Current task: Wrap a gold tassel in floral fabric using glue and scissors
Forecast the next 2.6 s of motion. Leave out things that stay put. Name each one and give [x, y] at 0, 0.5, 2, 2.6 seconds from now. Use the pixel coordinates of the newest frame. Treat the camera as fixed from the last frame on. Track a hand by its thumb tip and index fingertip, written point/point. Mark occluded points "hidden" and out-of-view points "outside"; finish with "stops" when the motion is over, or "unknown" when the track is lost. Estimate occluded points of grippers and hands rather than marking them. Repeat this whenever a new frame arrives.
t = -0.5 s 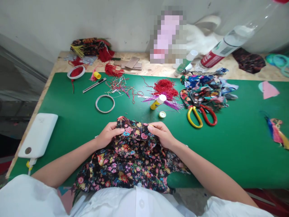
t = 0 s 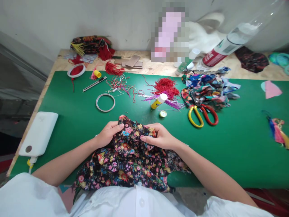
black floral fabric: [131, 157] [130, 154] [124, 156] [125, 156]
left hand: [125, 125]/[126, 132] [124, 121]/[118, 117] [124, 122]/[121, 121] [126, 124]/[125, 126]
right hand: [139, 140]/[150, 139] [143, 127]/[155, 134] [135, 136]/[140, 140] [141, 131]/[145, 137]

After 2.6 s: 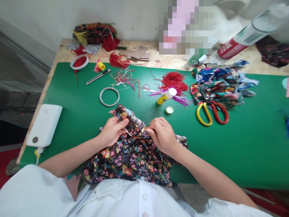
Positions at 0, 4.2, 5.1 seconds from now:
red and yellow handled scissors: [208, 104] [208, 104] [240, 141]
gold tassel: [144, 128] [149, 138] [151, 129]
left hand: [131, 120]/[130, 121] [133, 126]/[132, 123] [121, 113]/[117, 111]
right hand: [146, 127]/[150, 133] [218, 103]/[225, 99] [208, 134]/[213, 144]

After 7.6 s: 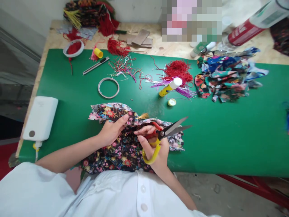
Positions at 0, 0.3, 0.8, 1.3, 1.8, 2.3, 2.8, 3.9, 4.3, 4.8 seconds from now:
black floral fabric: [126, 145] [125, 144] [125, 147] [125, 149] [120, 152] [126, 148] [123, 147] [122, 143] [120, 146] [120, 145]
red and yellow handled scissors: [160, 136] [181, 144] [166, 129] [163, 124] [131, 133] [152, 136] [141, 135] [138, 146] [136, 141] [138, 136]
gold tassel: [144, 116] [142, 117] [140, 118] [144, 121] [118, 133] [117, 120] [115, 119] [108, 108] [113, 111] [114, 111]
left hand: [129, 114]/[131, 116] [131, 117]/[131, 118] [132, 126]/[137, 128] [138, 129]/[138, 133] [135, 137]/[131, 137] [135, 123]/[128, 129] [134, 120]/[131, 129] [111, 100]/[118, 105] [113, 104]/[122, 107] [115, 105]/[126, 106]
right hand: [139, 134]/[148, 135] [153, 138]/[158, 143] [145, 133]/[150, 134] [143, 131]/[143, 131] [129, 142]/[131, 138] [138, 142]/[142, 137] [133, 142]/[131, 127] [143, 163]/[130, 157] [136, 156]/[127, 150] [135, 140]/[128, 146]

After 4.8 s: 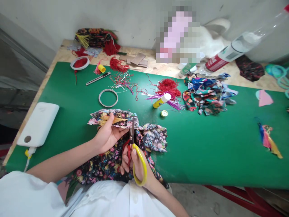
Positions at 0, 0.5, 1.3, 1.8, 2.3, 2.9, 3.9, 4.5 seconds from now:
red and yellow handled scissors: [133, 143] [132, 143] [133, 143] [134, 142] [134, 143] [142, 150] [146, 148] [148, 150]
left hand: [113, 113]/[123, 115] [113, 110]/[123, 115] [115, 112]/[123, 116] [116, 113]/[125, 116] [116, 115]/[125, 117] [121, 117]/[124, 121] [120, 121]/[124, 127] [121, 125]/[124, 137]
right hand: [130, 147]/[123, 154] [131, 147]/[124, 155] [134, 147]/[125, 156] [134, 143]/[127, 154] [134, 145]/[127, 155] [144, 154]/[138, 163] [145, 152]/[146, 159] [149, 157]/[148, 161]

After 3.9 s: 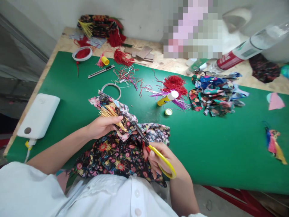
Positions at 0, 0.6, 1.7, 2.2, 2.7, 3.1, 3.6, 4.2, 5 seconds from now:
gold tassel: [113, 116] [114, 118] [118, 122] [118, 122] [118, 122] [121, 127] [122, 129] [124, 128] [123, 124]
left hand: [123, 118]/[127, 123] [124, 121]/[126, 134] [128, 125]/[133, 136] [128, 125]/[133, 136] [128, 125]/[134, 135] [133, 130]/[142, 136] [134, 132]/[147, 134] [136, 132]/[137, 137] [135, 122]/[130, 121]
right hand: [148, 151]/[147, 157] [152, 156]/[149, 159] [148, 153]/[149, 158] [145, 152]/[150, 159] [145, 154]/[150, 159] [150, 154]/[148, 160] [147, 153]/[148, 160] [148, 152]/[149, 159] [146, 149]/[148, 156]

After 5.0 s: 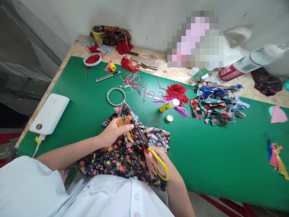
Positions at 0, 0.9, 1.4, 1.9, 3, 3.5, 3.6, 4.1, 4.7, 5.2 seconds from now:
gold tassel: [126, 127] [125, 128] [125, 129] [126, 131] [127, 135] [127, 134] [126, 136] [124, 138] [125, 142] [126, 142]
left hand: [138, 126]/[133, 124] [135, 126]/[132, 131] [137, 129]/[131, 131] [137, 131]/[132, 134] [138, 136]/[133, 137] [138, 133]/[137, 133] [137, 129]/[136, 127] [136, 127]/[135, 124] [139, 132]/[137, 131] [138, 131]/[137, 132]
right hand: [146, 153]/[148, 160] [148, 153]/[148, 160] [147, 155]/[147, 161] [147, 155]/[144, 158] stops

